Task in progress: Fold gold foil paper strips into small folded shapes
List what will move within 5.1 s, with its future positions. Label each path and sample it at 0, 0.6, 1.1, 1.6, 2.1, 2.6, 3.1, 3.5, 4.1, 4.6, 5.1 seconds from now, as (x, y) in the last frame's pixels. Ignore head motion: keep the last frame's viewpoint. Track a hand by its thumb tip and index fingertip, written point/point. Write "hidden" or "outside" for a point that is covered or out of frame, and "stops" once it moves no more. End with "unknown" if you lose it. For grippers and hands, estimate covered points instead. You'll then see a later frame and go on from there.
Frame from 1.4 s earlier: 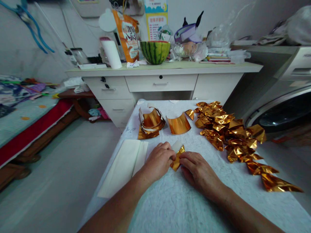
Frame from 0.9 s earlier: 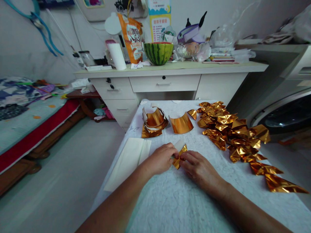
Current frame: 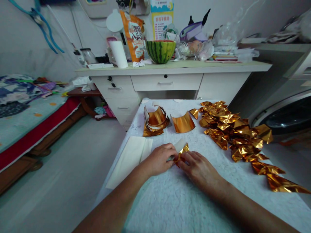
right hand: (183, 167)/(177, 164) (182, 162)/(181, 162) (183, 162)/(178, 162) (184, 162)/(179, 163) (182, 160)/(180, 162) (182, 158)/(181, 161) (182, 159)/(181, 160) (182, 159)/(181, 160) (183, 159)/(182, 161) (184, 159)/(181, 158) (182, 158)/(181, 157)

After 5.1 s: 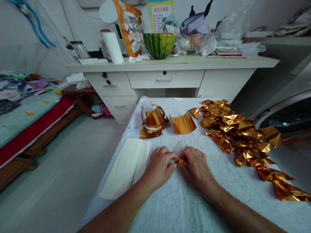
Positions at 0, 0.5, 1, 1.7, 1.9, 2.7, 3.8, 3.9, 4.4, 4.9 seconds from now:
left hand: (175, 164)/(179, 162) (174, 165)/(179, 162) (174, 164)/(179, 162) (175, 164)/(179, 162) (174, 165)/(179, 162) (172, 165)/(178, 163) (174, 163)/(171, 162) (173, 161)/(171, 160) (168, 150)/(168, 149) (166, 150)/(171, 149)
right hand: (181, 163)/(181, 161) (190, 169)/(183, 164) (186, 165)/(184, 166) (184, 163)/(182, 161) (186, 162)/(181, 159) (195, 157)/(191, 153) (189, 154)/(192, 151) (189, 154)/(191, 149) (189, 163)/(188, 152) (188, 161)/(187, 157)

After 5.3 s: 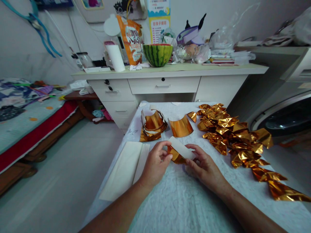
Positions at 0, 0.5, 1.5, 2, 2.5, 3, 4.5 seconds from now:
gold foil sheet with white backing: (180, 151) (180, 150) (176, 159) (178, 161) (178, 161) (177, 160) (178, 158)
left hand: (171, 156)/(171, 145) (172, 156)/(173, 148) (171, 162)/(180, 151) (172, 160)/(181, 153) (174, 165)/(180, 154) (173, 166)/(181, 153) (177, 172)/(176, 172)
right hand: (186, 160)/(185, 148) (185, 160)/(185, 150) (189, 170)/(183, 175) (182, 175)/(180, 179) (182, 171)/(180, 172) (182, 169)/(181, 171) (183, 168)/(181, 169)

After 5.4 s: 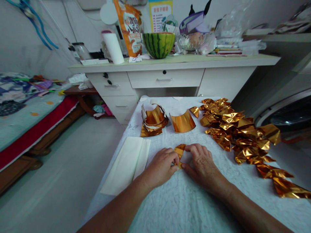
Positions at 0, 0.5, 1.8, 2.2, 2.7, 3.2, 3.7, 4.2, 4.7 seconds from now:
gold foil sheet with white backing: (180, 155) (181, 156) (185, 163) (185, 161) stops
left hand: (178, 166)/(178, 167) (177, 168)/(178, 168) (174, 164)/(178, 166) (175, 158)/(178, 160) (177, 159)/(181, 160) (177, 159)/(181, 160) (179, 161)/(182, 165) (183, 173)/(184, 168) (184, 173)/(186, 167)
right hand: (186, 163)/(184, 152) (187, 155)/(183, 145) (194, 158)/(193, 162) (192, 156)/(191, 157) (193, 154)/(188, 157) (194, 157)/(189, 159) (199, 166)/(194, 168) (203, 178)/(194, 170) (198, 171)/(192, 170)

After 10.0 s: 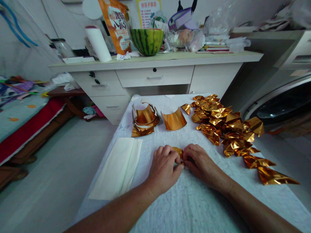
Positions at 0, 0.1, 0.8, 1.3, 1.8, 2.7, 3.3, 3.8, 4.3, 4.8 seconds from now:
left hand: (181, 166)/(179, 164) (181, 166)/(179, 164) (181, 166)/(179, 164) (181, 165)/(182, 163) (182, 166)/(182, 162) (182, 167)/(182, 162) (176, 170)/(181, 162) (161, 165)/(173, 156) (167, 161)/(170, 160) (172, 161)/(171, 165)
right hand: (186, 160)/(186, 163) (186, 160)/(186, 163) (185, 160)/(185, 162) (185, 161)/(183, 162) (189, 162)/(183, 162) (192, 163)/(183, 162) (184, 165)/(182, 162) (184, 164)/(183, 167) (186, 161)/(186, 164) (185, 161)/(185, 167)

